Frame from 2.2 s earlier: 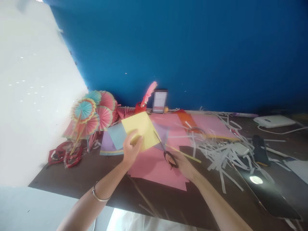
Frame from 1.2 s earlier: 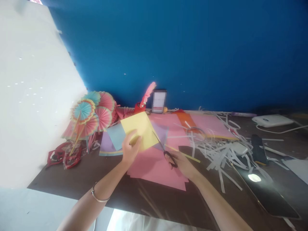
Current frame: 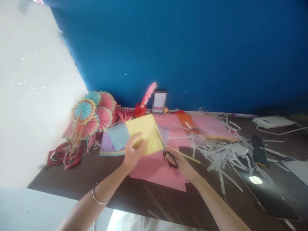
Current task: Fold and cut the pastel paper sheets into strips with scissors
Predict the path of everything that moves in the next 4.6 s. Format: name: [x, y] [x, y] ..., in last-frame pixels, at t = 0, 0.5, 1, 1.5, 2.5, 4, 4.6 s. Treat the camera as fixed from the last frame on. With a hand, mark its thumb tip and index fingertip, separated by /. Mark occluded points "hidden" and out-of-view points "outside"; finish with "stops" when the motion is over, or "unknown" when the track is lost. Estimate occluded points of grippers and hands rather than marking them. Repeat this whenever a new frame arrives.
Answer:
yellow paper sheet: [145, 135] [145, 135] [147, 137] [150, 139] [152, 142] [155, 144] [156, 146]
black-handled scissors: [166, 151] [165, 151] [167, 152] [168, 151] [171, 151] [172, 150] [174, 150]
left hand: [144, 141]/[141, 135] [144, 141]/[141, 135] [145, 143]/[143, 136] [149, 145]/[147, 139] [151, 147]/[149, 140] [154, 149]/[153, 142] [154, 150]/[154, 143]
right hand: [166, 153]/[169, 164] [165, 153]/[169, 163] [168, 153]/[167, 164] [168, 151]/[170, 164] [169, 151]/[163, 156] [170, 149]/[161, 147] [172, 148]/[160, 147]

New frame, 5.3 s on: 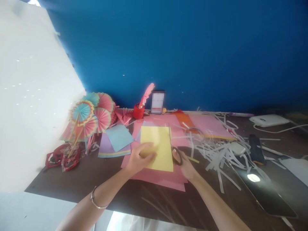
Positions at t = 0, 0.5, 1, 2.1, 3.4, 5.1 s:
yellow paper sheet: [156, 148] [157, 149] [158, 149] [159, 150] [121, 131] [119, 130]
black-handled scissors: [173, 149] [175, 148] [176, 148] [176, 147] [183, 140] [188, 137]
short yellow paper strip: hidden hidden hidden hidden [146, 146] [153, 150]
left hand: [154, 152]/[154, 145] [155, 154]/[155, 146] [155, 155]/[155, 147] [156, 155]/[156, 147] [126, 135]/[125, 126] [152, 156]/[155, 145]
right hand: [172, 148]/[160, 148] [173, 148]/[161, 145] [174, 149]/[163, 150] [174, 147]/[164, 149] [183, 142]/[184, 142] [199, 130]/[199, 130]

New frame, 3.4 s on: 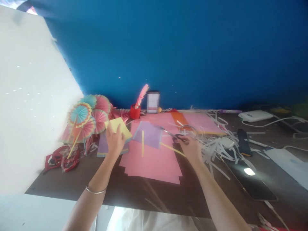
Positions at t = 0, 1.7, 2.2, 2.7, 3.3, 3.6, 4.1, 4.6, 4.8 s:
thin tape roll: [188, 132] hidden [219, 114] [205, 124] [178, 144] [176, 146] [174, 147] [170, 151] [174, 157]
short yellow paper strip: [143, 144] [149, 147] [149, 148] [150, 147] [152, 140] stops
left hand: [123, 134]/[122, 126] [148, 154]/[152, 143] [147, 151]/[151, 148] [149, 151]/[152, 146] [165, 146]/[166, 143] [162, 146]/[163, 144] [169, 157]/[165, 141] [176, 169]/[175, 157] [179, 170]/[179, 161]
right hand: [178, 138]/[179, 138] [192, 127]/[192, 127] [214, 116]/[220, 120] unknown

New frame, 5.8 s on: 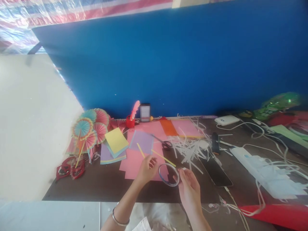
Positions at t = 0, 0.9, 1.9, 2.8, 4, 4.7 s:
thin tape roll: [169, 175] [175, 185] [163, 160] [161, 165] [156, 164] [156, 158]
long yellow paper strip: [164, 158] [165, 153] [152, 155] [147, 161] [145, 157] [141, 153]
left hand: [156, 162]/[157, 159] [154, 150]/[152, 151] [154, 155]/[151, 150] [154, 157]/[153, 152] [151, 151]/[156, 156] [143, 145]/[146, 151]
right hand: [181, 170]/[182, 170] [182, 174]/[181, 175] [155, 154]/[156, 157] [153, 154]/[154, 157] [152, 153]/[150, 153] [155, 158]/[147, 155]

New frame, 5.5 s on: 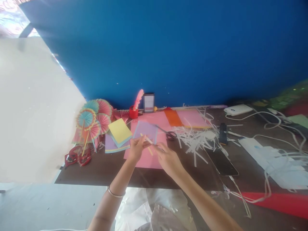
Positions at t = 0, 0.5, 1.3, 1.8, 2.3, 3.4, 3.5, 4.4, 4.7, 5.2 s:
left hand: [146, 135]/[149, 139] [146, 135]/[151, 138] [145, 135]/[150, 137] [149, 139]/[152, 141] [148, 138]/[151, 140] [146, 138]/[151, 142] [146, 138]/[151, 141] [148, 141]/[151, 144] [147, 140]/[149, 141] [148, 142]/[150, 144]

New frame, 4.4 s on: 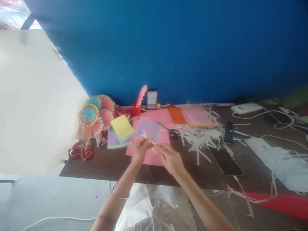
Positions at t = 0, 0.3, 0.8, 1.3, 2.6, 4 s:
long yellow paper strip: [151, 141] [151, 141] [150, 140] [147, 139] [144, 138] [145, 142]
left hand: [151, 138]/[153, 141] [149, 137]/[152, 138] [151, 139]/[153, 141] [146, 136]/[148, 137] [144, 137]/[145, 136] [154, 149]/[159, 149]

